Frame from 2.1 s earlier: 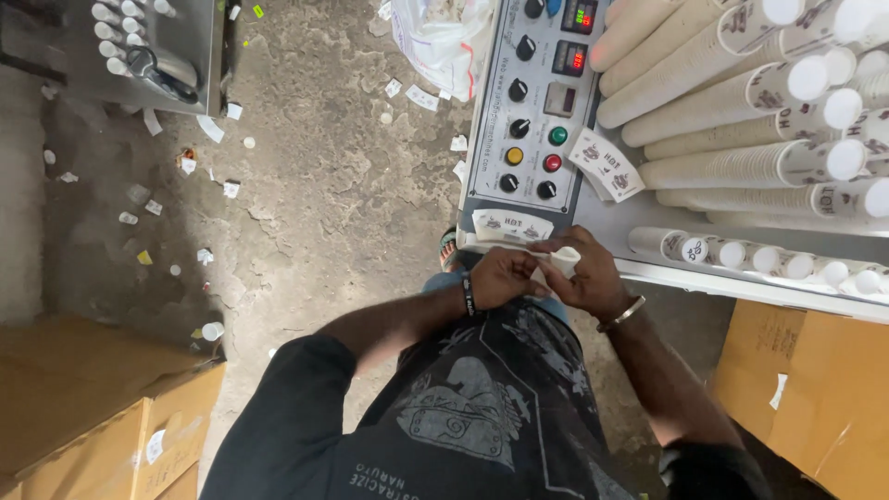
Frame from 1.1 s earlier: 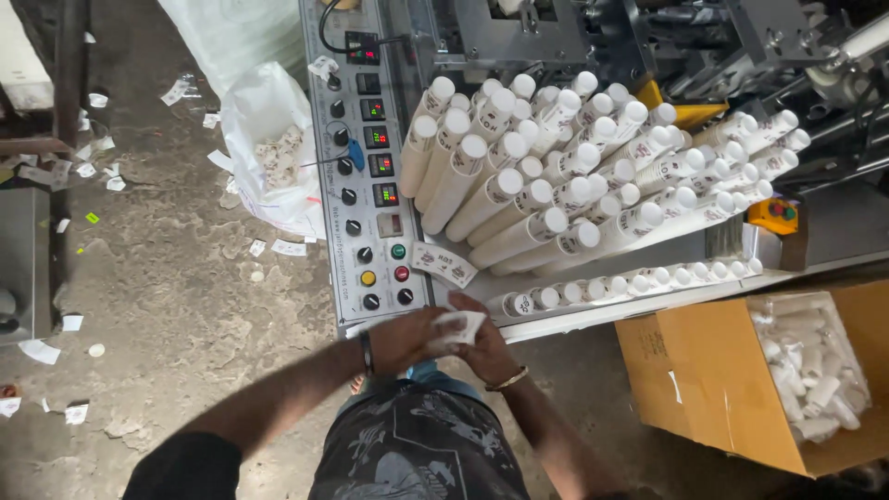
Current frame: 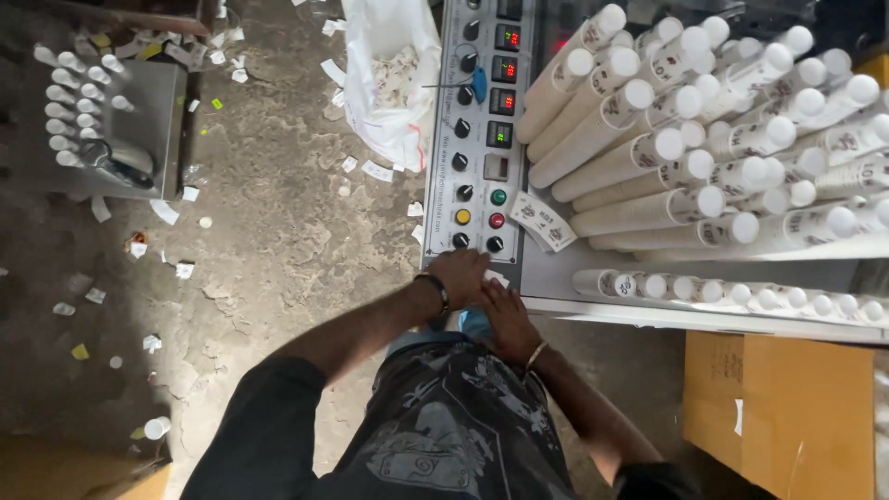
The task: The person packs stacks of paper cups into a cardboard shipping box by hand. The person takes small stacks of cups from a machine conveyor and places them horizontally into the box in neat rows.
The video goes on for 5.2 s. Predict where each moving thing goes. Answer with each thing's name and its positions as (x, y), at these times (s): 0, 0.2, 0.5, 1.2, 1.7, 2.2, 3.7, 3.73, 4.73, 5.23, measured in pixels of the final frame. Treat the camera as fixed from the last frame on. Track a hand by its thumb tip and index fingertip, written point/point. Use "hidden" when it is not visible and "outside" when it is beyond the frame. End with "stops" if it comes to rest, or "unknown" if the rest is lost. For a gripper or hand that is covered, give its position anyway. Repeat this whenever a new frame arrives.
thick stack of printed cup blanks: (468, 284) (468, 284) (468, 284) (468, 284) (468, 284) (492, 296) (466, 284) (464, 283) (490, 303) hidden
small bunch of printed cup blanks: hidden hidden (551, 215) (530, 311) (504, 249) (485, 294) hidden hidden hidden hidden
left hand: (478, 291)/(486, 258) (514, 234)/(536, 209) (523, 224)/(537, 210) (513, 350)/(515, 290) (481, 278)/(486, 243) (467, 294)/(478, 273) (451, 284)/(456, 265) (456, 284)/(458, 266) (470, 307)/(480, 285) (517, 219)/(548, 203)
right hand: (475, 333)/(481, 282) (476, 325)/(476, 278) (509, 318)/(517, 282) (522, 317)/(512, 296) (513, 285)/(533, 226) (479, 311)/(500, 284) (488, 287)/(485, 255) (486, 286)/(485, 255) (516, 320)/(513, 298) unknown

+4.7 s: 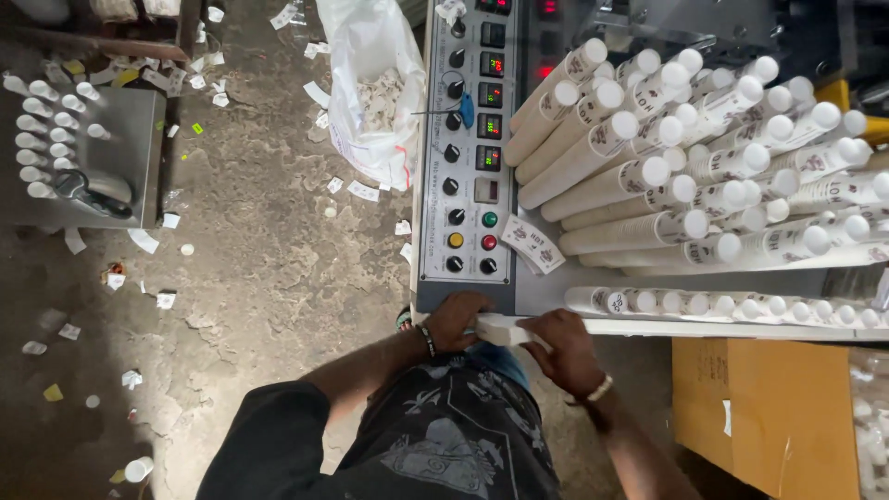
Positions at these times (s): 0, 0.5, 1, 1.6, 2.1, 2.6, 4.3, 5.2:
bundle of printed cup blanks: hidden (541, 249) (550, 240) (571, 247) (601, 330) (525, 349) (477, 294) (477, 294)
left hand: (475, 330)/(484, 308) (516, 240)/(545, 224) (525, 263)/(551, 215) (579, 280)/(570, 226) (584, 387)/(618, 328) (513, 377)/(524, 362) (673, 352)/(664, 351) outside

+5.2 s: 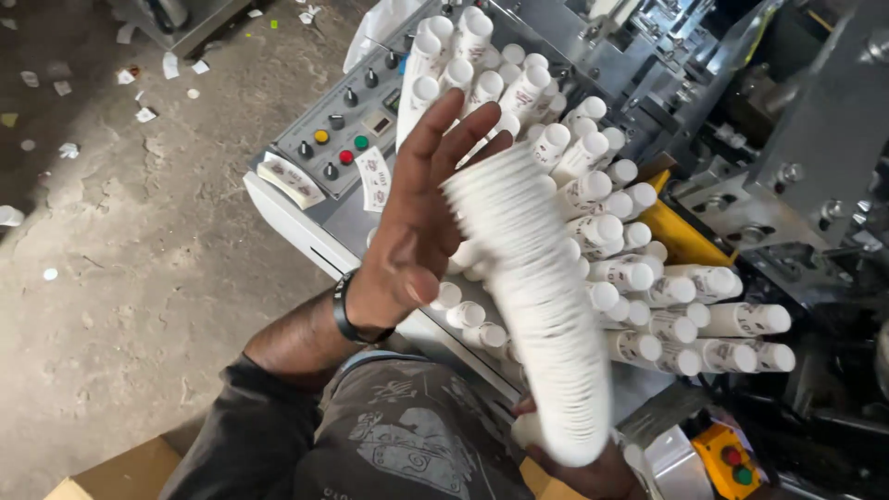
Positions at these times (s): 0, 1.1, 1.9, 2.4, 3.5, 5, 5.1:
long stack of paper cups: (545, 299) (616, 454) (572, 360) (586, 343) hidden hidden hidden
short stack of paper cups: hidden hidden (479, 398) (487, 404) (599, 379) hidden hidden
left hand: (420, 296)/(449, 109) outside/(524, 447) (503, 411)/(511, 377) (497, 431)/(508, 391) (497, 444)/(510, 372) unknown
right hand: outside/(541, 460) (508, 477)/(524, 445) (566, 371)/(612, 356) (599, 410)/(660, 406) (600, 391)/(626, 376) unknown

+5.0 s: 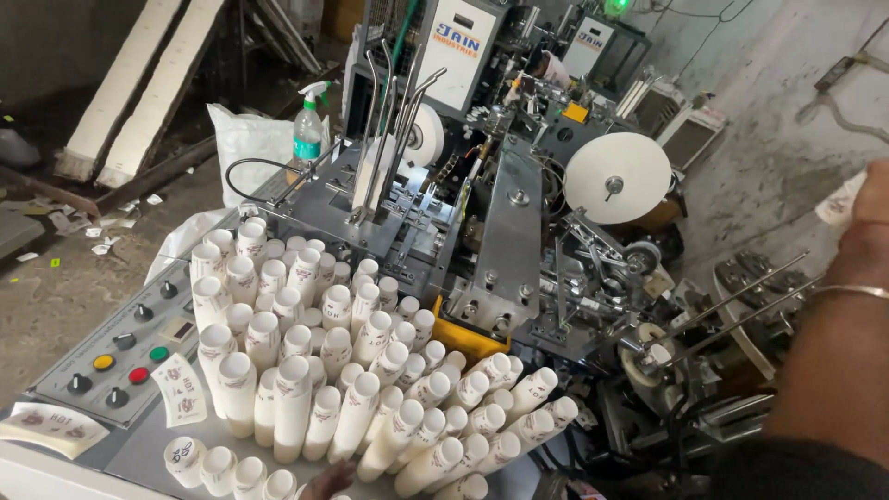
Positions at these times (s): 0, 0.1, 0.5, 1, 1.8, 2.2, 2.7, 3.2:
long stack of paper cups: hidden (837, 174) (435, 479) (438, 473) outside outside outside outside
few nested paper cups: hidden hidden hidden hidden hidden (595, 460) (486, 481) (485, 461)

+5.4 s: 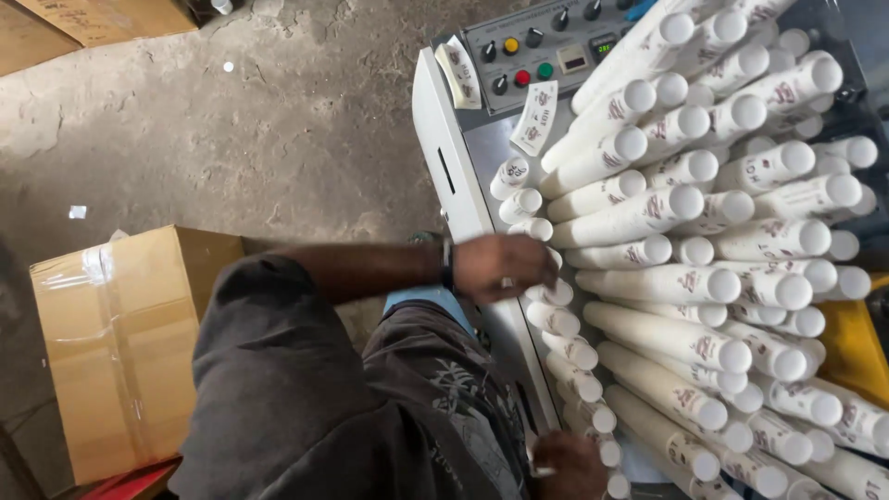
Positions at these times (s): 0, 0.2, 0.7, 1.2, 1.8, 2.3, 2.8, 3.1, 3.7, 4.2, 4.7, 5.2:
small bunch of printed cup blanks: hidden hidden hidden (499, 45) outside outside hidden hidden hidden hidden hidden hidden
small bunch of printed cup blanks: hidden hidden hidden hidden hidden hidden hidden hidden (520, 68) (494, 4) outside hidden
thin stack of printed cup blanks: (535, 118) (535, 118) (535, 118) (535, 118) (535, 118) (535, 118) (535, 118) (535, 118) hidden hidden hidden (527, 99)
left hand: (532, 282)/(550, 287) (508, 130)/(532, 126) (522, 130)/(543, 146) (471, 59)/(514, 19) (417, 39)/outside (481, 1)/outside (423, 58)/(456, 56) (500, 112)/(542, 114) (492, 67)/(545, 46) (462, 52)/(509, 15) (470, 39)/(499, 19) (439, 48)/(468, 43)
right hand: (536, 479)/(543, 477) (484, 393)/(497, 381) (462, 270)/(461, 269) outside outside outside (392, 65)/(442, 41) (415, 46)/(445, 32) (493, 101)/(497, 99) outside outside (510, 112)/(545, 104)

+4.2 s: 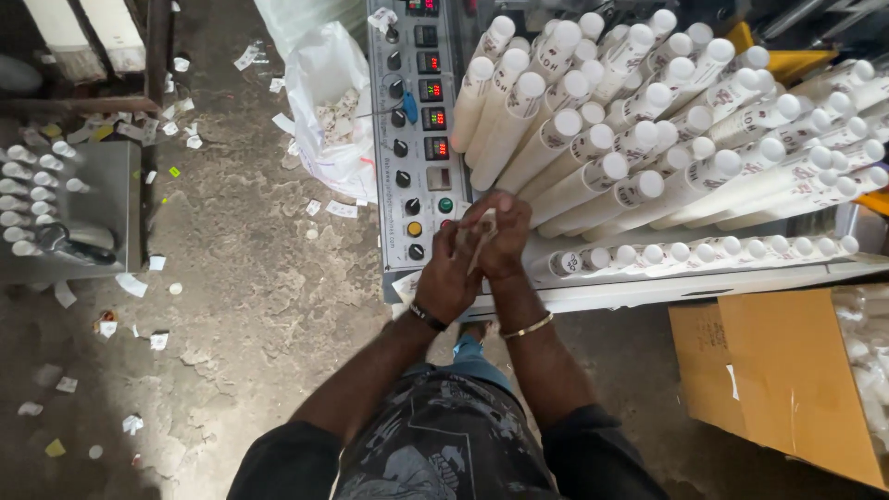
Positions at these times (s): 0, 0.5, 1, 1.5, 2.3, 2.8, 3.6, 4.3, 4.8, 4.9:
bundle of printed cup blanks: (434, 280) (434, 280) (434, 280) (434, 280) (434, 280) (434, 280) (439, 291) (448, 319) (432, 315) (421, 301)
small bunch of printed cup blanks: (481, 236) (456, 234) hidden hidden hidden hidden hidden hidden hidden hidden
thin stack of printed cup blanks: hidden hidden (472, 215) (474, 220) (494, 253) (507, 220) (439, 288) hidden hidden hidden
left hand: (479, 271)/(478, 223) (464, 260)/(451, 229) (413, 286)/(417, 257) (461, 257)/(475, 236) (500, 294)/(503, 244) (507, 252)/(462, 191) (423, 297)/(429, 273) (439, 309)/(461, 283) (421, 297)/(429, 271) (420, 314)/(418, 271)
right hand: (508, 201)/(474, 221) (479, 216)/(463, 211) (482, 234)/(492, 202) (475, 242)/(498, 224) (530, 218)/(495, 231) (509, 185)/(507, 205) (454, 296)/(455, 278) (455, 300)/(449, 314) (441, 316)/(452, 317) (440, 322)/(445, 308)

